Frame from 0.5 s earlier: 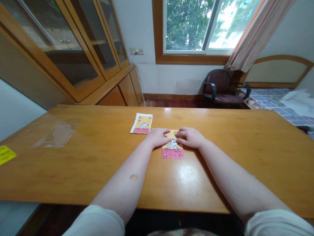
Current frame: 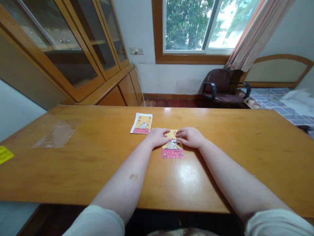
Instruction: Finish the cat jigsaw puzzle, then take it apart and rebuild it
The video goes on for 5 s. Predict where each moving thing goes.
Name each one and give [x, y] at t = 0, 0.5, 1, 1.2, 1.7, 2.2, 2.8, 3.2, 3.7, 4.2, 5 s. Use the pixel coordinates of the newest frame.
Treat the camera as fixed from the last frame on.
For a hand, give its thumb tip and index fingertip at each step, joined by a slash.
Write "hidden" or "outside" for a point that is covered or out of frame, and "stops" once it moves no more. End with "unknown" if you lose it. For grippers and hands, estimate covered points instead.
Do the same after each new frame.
left hand: [172, 139]/[170, 132] [172, 139]/[170, 132] [172, 139]/[171, 132] [173, 140]/[174, 135] [174, 140]/[175, 135] [173, 140]/[174, 135] [174, 141]/[175, 134] [173, 140]/[175, 135] [173, 140]/[174, 132] [174, 149]/[172, 129] [174, 148]/[173, 130]
right hand: [177, 140]/[175, 139] [177, 139]/[175, 138] [177, 137]/[175, 137] [178, 135]/[178, 136] [178, 134]/[177, 135] [178, 133]/[177, 134] [176, 135]/[176, 134] [177, 135]/[176, 135] [179, 133]/[177, 133] [177, 139]/[176, 133] [177, 136]/[175, 134]

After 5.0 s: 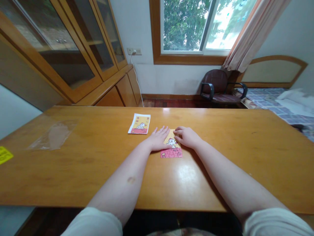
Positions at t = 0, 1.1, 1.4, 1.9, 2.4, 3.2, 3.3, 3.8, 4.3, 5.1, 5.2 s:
left hand: [172, 148]/[171, 130] [162, 149]/[154, 134] [159, 145]/[153, 133] [158, 144]/[154, 134] unknown
right hand: [175, 137]/[173, 134] [181, 145]/[188, 132] [180, 146]/[185, 132] unknown

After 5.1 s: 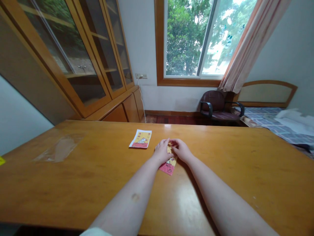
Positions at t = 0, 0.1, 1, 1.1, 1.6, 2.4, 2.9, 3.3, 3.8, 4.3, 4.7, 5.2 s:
cat jigsaw puzzle: [169, 161] [169, 161] [170, 159] [172, 160] [171, 157] [171, 152] [170, 152] [171, 151] stops
left hand: [173, 155]/[170, 139] [173, 155]/[171, 141] [169, 146]/[171, 145] [175, 156]/[173, 144] [169, 150]/[172, 149] [171, 147]/[172, 144] [170, 145]/[170, 145] [169, 144]/[169, 145] [172, 152]/[172, 152] [168, 141]/[169, 142] [170, 143]/[170, 143] [170, 143]/[171, 144]
right hand: [173, 148]/[169, 142] [173, 147]/[169, 141] [175, 144]/[172, 142] [176, 143]/[173, 141] [173, 143]/[172, 140] [173, 143]/[173, 141] [173, 144]/[172, 142] [177, 142]/[175, 141] [177, 141]/[175, 141] [172, 144]/[171, 145] stops

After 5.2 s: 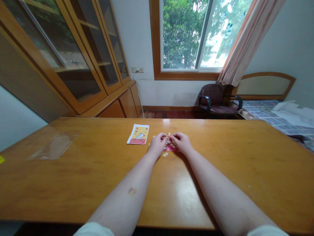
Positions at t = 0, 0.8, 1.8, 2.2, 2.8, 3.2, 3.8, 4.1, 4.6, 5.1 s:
left hand: [167, 137]/[168, 138] [167, 141]/[167, 137] [166, 138]/[167, 141] [166, 139]/[168, 139] [175, 151]/[177, 149] [169, 140]/[170, 140] [154, 134]/[156, 139] [169, 156]/[168, 139] [164, 139]/[167, 138] [160, 133]/[162, 132]
right hand: [170, 137]/[170, 138] [174, 138]/[172, 136] [170, 139]/[168, 141] [171, 138]/[170, 139] [178, 131]/[175, 135] [177, 132]/[174, 135] [175, 134]/[174, 135] [170, 139]/[169, 134] [171, 142]/[169, 141] [173, 137]/[171, 135]

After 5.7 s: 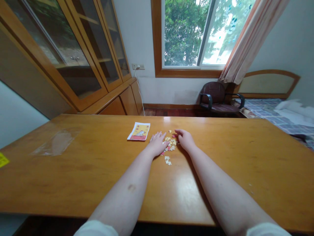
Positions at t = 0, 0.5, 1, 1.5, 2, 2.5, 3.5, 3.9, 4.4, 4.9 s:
cat jigsaw puzzle: [169, 145] [169, 144] [168, 142] [165, 139] [167, 139] [166, 137] stops
left hand: [169, 142]/[166, 133] [169, 140]/[163, 132] [175, 150]/[167, 135] [170, 146]/[159, 136] [173, 162]/[166, 135] [169, 141]/[163, 131] [153, 137]/[145, 134] [160, 138]/[151, 130] [166, 141]/[160, 132] unknown
right hand: [180, 136]/[174, 131] [177, 137]/[172, 135] [169, 140]/[168, 134] [171, 138]/[176, 131] [176, 133]/[177, 129] [172, 139]/[171, 131] [167, 141]/[173, 131] stops

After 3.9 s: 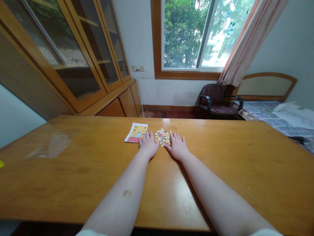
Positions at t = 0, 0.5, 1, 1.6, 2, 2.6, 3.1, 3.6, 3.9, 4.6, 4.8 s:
left hand: [159, 140]/[150, 132] [164, 144]/[158, 134] unknown

